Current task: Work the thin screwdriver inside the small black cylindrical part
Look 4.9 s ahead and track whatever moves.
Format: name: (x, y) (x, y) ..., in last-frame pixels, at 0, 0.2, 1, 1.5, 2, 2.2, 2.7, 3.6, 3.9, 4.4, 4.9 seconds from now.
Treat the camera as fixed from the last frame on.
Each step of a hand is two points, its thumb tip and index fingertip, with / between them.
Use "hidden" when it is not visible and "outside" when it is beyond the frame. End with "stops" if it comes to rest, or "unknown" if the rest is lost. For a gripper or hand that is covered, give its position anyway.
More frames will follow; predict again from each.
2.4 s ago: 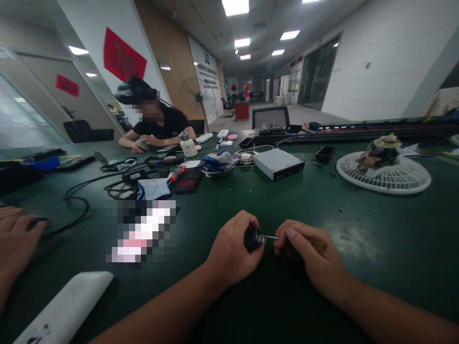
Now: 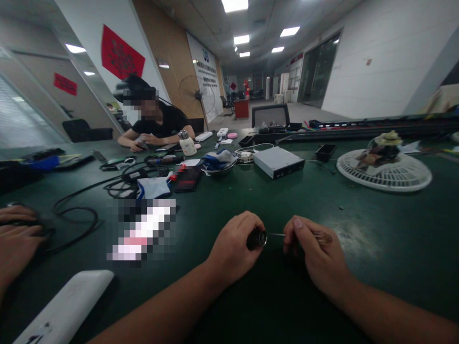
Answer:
small black cylindrical part: (257, 239) (257, 240) (252, 226) (249, 219) (257, 238) (258, 236) (257, 237) (256, 236) (257, 240) stops
thin screwdriver with amber handle: (298, 237) (296, 242) (290, 230) (280, 232) (292, 221) (292, 221) (292, 224) (289, 223) (286, 228) stops
left hand: (256, 241)/(263, 236) (256, 242)/(264, 236) (252, 230)/(260, 216) (252, 225)/(251, 209) (265, 244)/(265, 234) (267, 242)/(264, 232) (264, 242)/(263, 232) (265, 242)/(263, 232) (264, 243)/(264, 235) stops
right hand: (292, 220)/(287, 246) (290, 223)/(287, 251) (276, 234)/(271, 237) (280, 248)/(276, 245) (275, 242)/(288, 238) (274, 239)/(286, 237) (276, 240)/(287, 241) (273, 239)/(283, 238) (271, 243)/(280, 242) (271, 249)/(278, 246) (270, 240)/(276, 241)

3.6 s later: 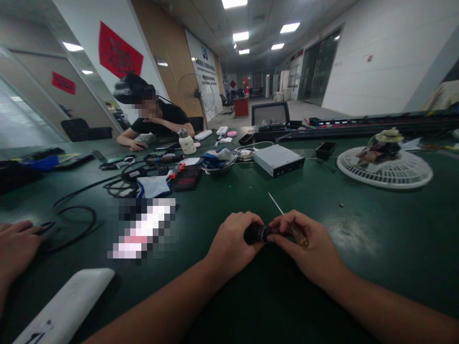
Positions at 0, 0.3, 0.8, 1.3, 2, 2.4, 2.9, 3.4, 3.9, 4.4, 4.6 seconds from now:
small black cylindrical part: (255, 234) (257, 238) (258, 240) (258, 240) (251, 228) (254, 230) (257, 234) (257, 237) (259, 240) (246, 226) (248, 230)
thin screwdriver with amber handle: (288, 221) (286, 225) (286, 229) (284, 226) (280, 228) (281, 229) (289, 223) (291, 225) (289, 220) (290, 230) (286, 236)
left hand: (264, 240)/(262, 230) (264, 241)/(264, 232) (262, 244)/(266, 236) (263, 242)/(267, 234) (252, 234)/(254, 224) (258, 235)/(256, 226) (259, 241)/(261, 230) (261, 242)/(263, 231) (265, 243)/(267, 236) (247, 229)/(247, 223) (248, 231)/(247, 225)
right hand: (272, 237)/(282, 235) (271, 240)/(280, 239) (271, 247)/(277, 244) (269, 237)/(276, 239) (270, 237)/(271, 239) (274, 245)/(275, 243) (274, 239)/(284, 238) (277, 239)/(288, 245) (272, 238)/(284, 235) (297, 220)/(273, 226) (287, 225)/(270, 238)

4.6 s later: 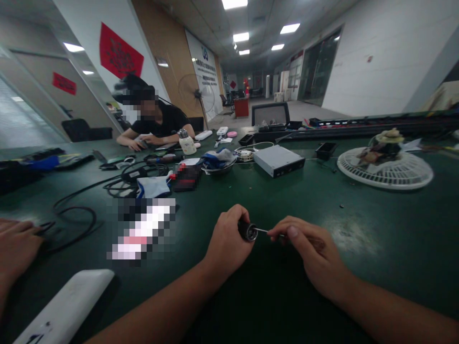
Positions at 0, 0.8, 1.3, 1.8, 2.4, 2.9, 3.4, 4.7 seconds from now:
small black cylindrical part: (248, 231) (249, 234) (250, 233) (249, 225) (253, 226) (259, 235) (261, 240) (249, 232)
thin screwdriver with amber handle: (287, 237) (286, 241) (286, 244) (292, 224) (284, 226) (290, 223) (288, 222) (289, 245)
left hand: (248, 232)/(247, 226) (248, 234)/(249, 228) (248, 235)/(251, 229) (248, 230)/(254, 221) (252, 231)/(260, 220) (264, 242)/(272, 231) (264, 243)/(273, 233) (248, 232)/(250, 228)
right hand: (288, 227)/(271, 240) (282, 234)/(272, 250) (281, 233)/(273, 251) (288, 220)/(280, 230) (279, 240)/(271, 236) (275, 236)/(279, 236) (270, 237)/(274, 233) (282, 235)/(277, 256)

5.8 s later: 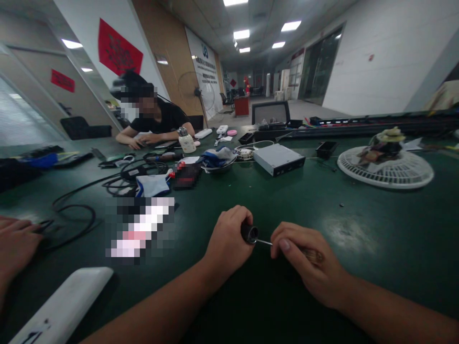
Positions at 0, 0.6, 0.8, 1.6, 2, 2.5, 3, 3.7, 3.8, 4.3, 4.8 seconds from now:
small black cylindrical part: (249, 233) (248, 234) (249, 233) (250, 234) (249, 232) (249, 230) (253, 233) (259, 238) (251, 235) (250, 232) (251, 236)
thin screwdriver with amber handle: (288, 248) (289, 249) (289, 242) (288, 252) (289, 244) (279, 230) (285, 225) (286, 219) (287, 218) (292, 246) (295, 245)
left hand: (248, 232)/(250, 228) (247, 231)/(250, 228) (248, 231)/(250, 228) (248, 232)/(250, 229) (247, 231)/(250, 228) (248, 230)/(251, 225) (255, 235)/(257, 229) (262, 238)/(267, 232) (259, 234)/(260, 230) (254, 230)/(249, 227) (252, 233)/(252, 229)
right hand: (279, 240)/(276, 260) (280, 238)/(278, 259) (282, 235)/(276, 253) (280, 241)/(274, 260) (285, 236)/(277, 252) (270, 248)/(273, 245) (274, 240)/(280, 242) (271, 231)/(274, 227) (278, 224)/(272, 221) (299, 234)/(281, 251) (294, 229)/(285, 252)

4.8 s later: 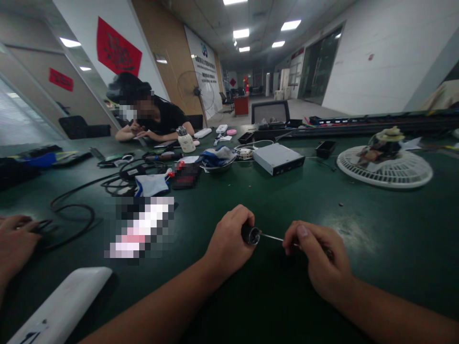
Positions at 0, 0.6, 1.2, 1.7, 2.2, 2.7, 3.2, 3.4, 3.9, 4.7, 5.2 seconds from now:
small black cylindrical part: (251, 235) (251, 235) (250, 234) (252, 231) (249, 220) (257, 236) (259, 235) (258, 235) (247, 227) (248, 232) (249, 233)
thin screwdriver with amber handle: (295, 245) (290, 253) (289, 251) (305, 235) (280, 233) (290, 227) (293, 226) (292, 227) (291, 224) (289, 247) (290, 254)
left hand: (251, 233)/(252, 229) (249, 233)/(252, 230) (248, 231)/(252, 230) (246, 231)/(259, 226) (253, 223)/(256, 215) (262, 241)/(260, 231) (264, 240)/(265, 232) (265, 240)/(265, 233) (251, 228)/(252, 219) (250, 231)/(252, 230) (250, 231)/(253, 230)
right hand: (294, 228)/(285, 252) (284, 239)/(282, 262) (283, 242)/(282, 262) (290, 222)/(297, 245) (277, 245)/(270, 241) (273, 239)/(281, 238) (271, 237)/(283, 235) (272, 238)/(282, 236) (296, 219)/(274, 224) (281, 241)/(272, 257) (280, 244)/(277, 267)

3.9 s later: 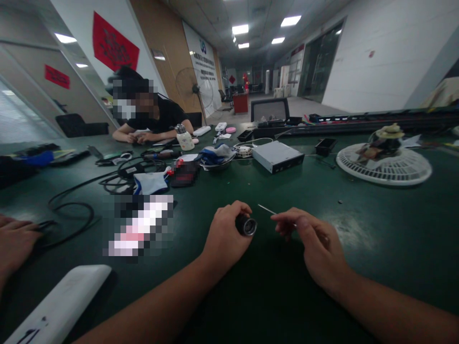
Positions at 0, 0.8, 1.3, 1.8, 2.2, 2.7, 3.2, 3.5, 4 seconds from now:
small black cylindrical part: (246, 225) (247, 230) stops
thin screwdriver with amber handle: (290, 222) (288, 244) (289, 252) (292, 245) (292, 246) (290, 245) (288, 253) (286, 252) (289, 247)
left hand: (250, 226)/(251, 217) (248, 229)/(251, 228) stops
right hand: (295, 216)/(272, 222) (279, 239)/(270, 255) (279, 242)/(276, 265) (281, 237)/(279, 260) (281, 237)/(282, 262) (279, 241)/(281, 262) (275, 245)/(278, 267) (273, 247)/(276, 267) (279, 238)/(282, 263)

